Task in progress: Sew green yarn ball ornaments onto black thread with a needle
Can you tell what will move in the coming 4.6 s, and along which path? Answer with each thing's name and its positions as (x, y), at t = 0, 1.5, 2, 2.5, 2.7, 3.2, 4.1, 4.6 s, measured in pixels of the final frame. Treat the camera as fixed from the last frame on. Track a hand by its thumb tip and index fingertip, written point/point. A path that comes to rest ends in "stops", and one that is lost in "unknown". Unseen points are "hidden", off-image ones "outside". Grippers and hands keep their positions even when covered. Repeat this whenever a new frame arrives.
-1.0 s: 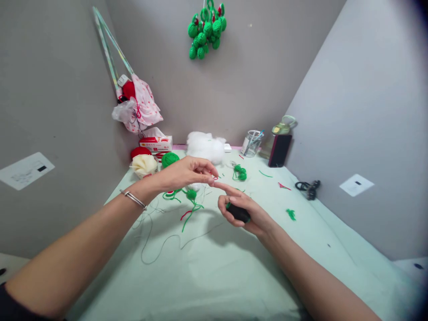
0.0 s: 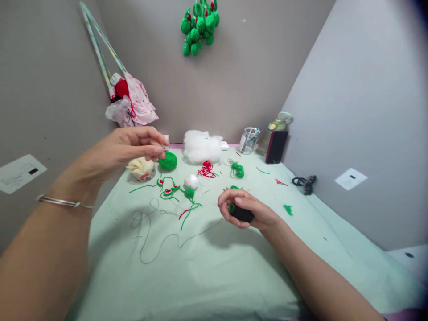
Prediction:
black thread spool: (241, 213) (222, 217) (221, 227) (220, 218) (222, 225) (220, 218) (223, 214) (229, 224)
length of black thread: (147, 225) (143, 228) (140, 219) (139, 230) (141, 220) (141, 226) (141, 240) (143, 240)
left hand: (165, 150)/(168, 145) (108, 195)/(120, 186) (199, 232)/(204, 230) (144, 206)/(143, 185) (204, 234)/(210, 226) unknown
right hand: (234, 198)/(220, 205) (218, 217)/(208, 216) (220, 228)/(204, 226) (215, 217)/(200, 211) (220, 224)/(200, 218) (213, 223)/(198, 213) (217, 220)/(207, 212) (227, 214)/(222, 210)

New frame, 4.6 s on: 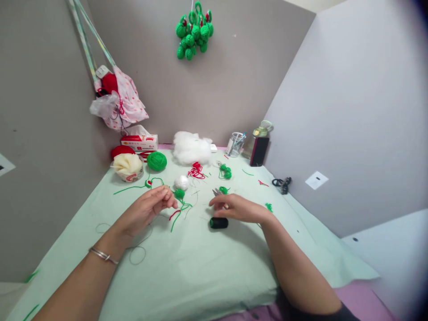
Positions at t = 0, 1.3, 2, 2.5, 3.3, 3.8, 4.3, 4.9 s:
black thread spool: (219, 223) hidden (238, 193) (254, 177) stops
red thread snips: (218, 193) (212, 214) (242, 196) (243, 190) (244, 202) stops
length of black thread: (134, 243) (136, 241) (136, 240) (136, 240) (130, 242) (124, 231) (120, 231) (128, 230)
sewing needle: hidden hidden hidden hidden hidden hidden (205, 180) (200, 204)
left hand: (168, 188)/(166, 202) (153, 178)/(154, 186) (153, 178)/(154, 185) (156, 180)/(156, 188) (162, 182)/(164, 193) (189, 204)/(189, 211) (180, 194)/(179, 198) (194, 204)/(191, 211)
right hand: (217, 213)/(212, 209) (208, 215)/(213, 215) (238, 200)/(236, 196) (246, 189)/(249, 191) (192, 206)/(193, 211) (204, 193)/(204, 198) (208, 184)/(206, 188) (203, 207)/(203, 210)

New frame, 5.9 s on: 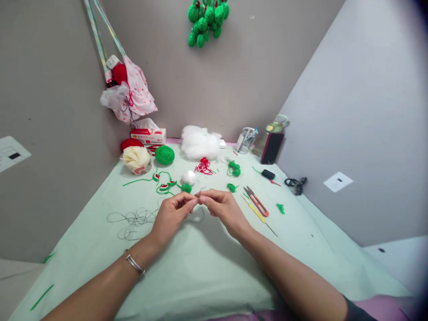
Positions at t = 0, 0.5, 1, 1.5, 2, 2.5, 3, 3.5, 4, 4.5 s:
length of black thread: (136, 220) (136, 220) (137, 219) (209, 193) (201, 208) (220, 187) (224, 181) (213, 216) (212, 218) (226, 184)
left hand: (199, 199)/(197, 206) (203, 203)/(200, 211) (198, 197)/(201, 207) (194, 196)/(195, 204) (197, 201)/(198, 209) (195, 198)/(200, 211) (190, 192)/(192, 204) (191, 195)/(193, 207) (200, 205)/(200, 215) (192, 200)/(194, 208)
right hand: (199, 197)/(195, 200) (200, 197)/(199, 202) (233, 173)/(230, 180) (286, 152)/(285, 158) (201, 207)/(203, 212) (261, 161)/(259, 167) (288, 151)/(288, 158) (229, 180)/(227, 179) (202, 210)/(205, 215) (272, 162)/(270, 167)

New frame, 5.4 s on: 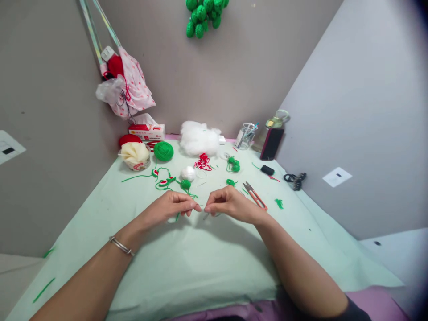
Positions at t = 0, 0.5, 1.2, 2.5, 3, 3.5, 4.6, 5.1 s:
length of black thread: (205, 215) (231, 179) (230, 179) (235, 235) stops
sewing needle: hidden (291, 154) (324, 177) (200, 189) (200, 191) (198, 195) stops
left hand: (196, 202)/(197, 212) (189, 195)/(191, 204) (173, 176)/(173, 179) (194, 190)/(189, 193) (195, 190)/(193, 193) (198, 196)/(193, 205) (195, 194)/(193, 201) (196, 194)/(192, 201)
right hand: (204, 209)/(209, 213) (291, 152)/(289, 161) (319, 177)/(302, 190) (204, 189)/(200, 191) (200, 195)/(202, 194) (198, 198)/(197, 195) (199, 198)/(201, 201) (198, 197)/(199, 202)

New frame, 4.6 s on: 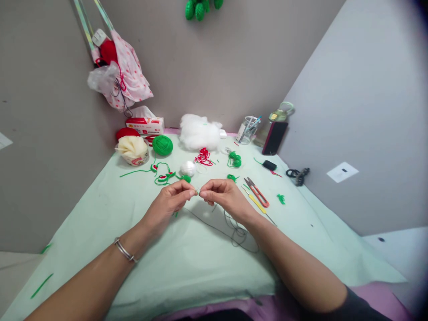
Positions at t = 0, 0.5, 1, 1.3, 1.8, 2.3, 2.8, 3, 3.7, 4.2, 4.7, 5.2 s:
right hand: (199, 194)/(201, 197) (198, 193)/(200, 198) (204, 187)/(206, 187) (198, 193)/(198, 194) (198, 193)/(199, 197) (197, 194)/(201, 197) stops

